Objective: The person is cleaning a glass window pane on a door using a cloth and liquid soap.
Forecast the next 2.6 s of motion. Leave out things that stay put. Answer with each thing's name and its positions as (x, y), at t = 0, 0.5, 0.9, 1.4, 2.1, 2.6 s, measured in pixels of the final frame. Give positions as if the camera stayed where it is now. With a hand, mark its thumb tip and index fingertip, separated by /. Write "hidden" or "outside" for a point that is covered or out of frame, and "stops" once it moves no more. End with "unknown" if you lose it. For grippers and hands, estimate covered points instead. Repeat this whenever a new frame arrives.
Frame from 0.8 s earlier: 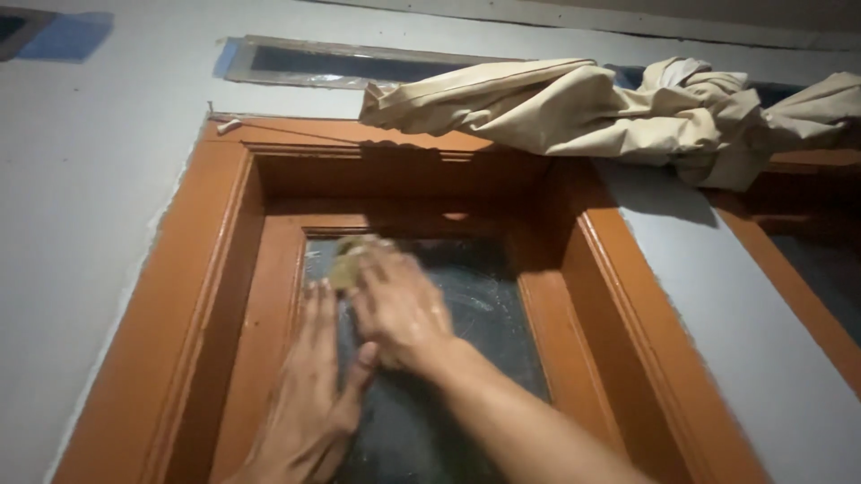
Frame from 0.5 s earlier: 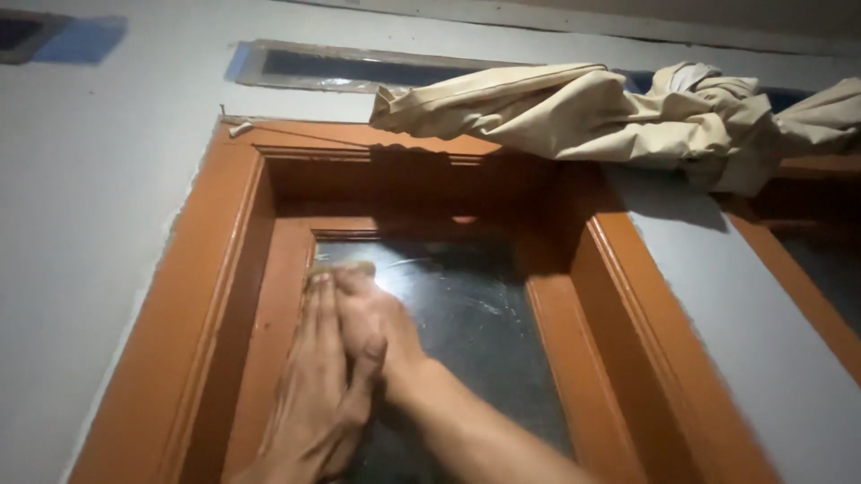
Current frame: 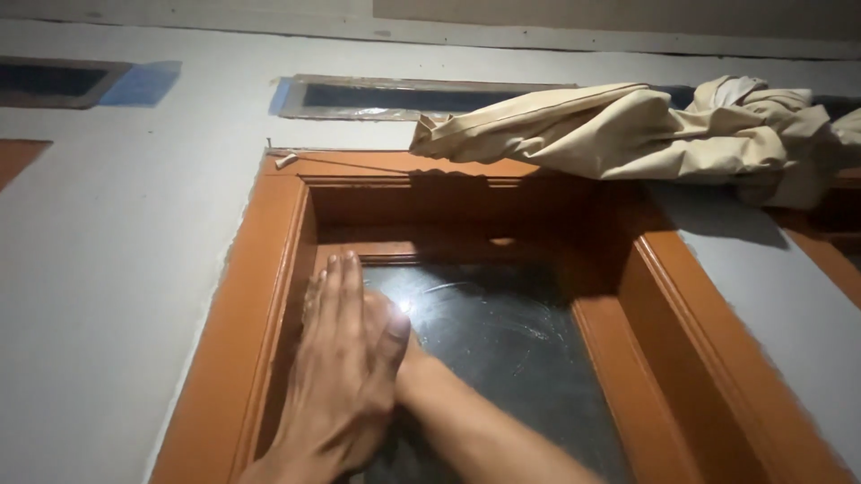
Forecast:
small yellow-green cloth: (387, 271) (402, 250) (544, 245) (594, 266) (654, 356) (675, 427)
left hand: (398, 313)/(341, 254) (403, 270)/(351, 239) (429, 316)/(375, 272) (592, 349)/(532, 284) (666, 452)/(608, 358) outside/(644, 461)
right hand: (311, 335)/(319, 298) (419, 264)/(415, 256) (561, 274)/(558, 274) (607, 291)/(601, 291) (664, 406)/(656, 388) (686, 473)/(682, 469)

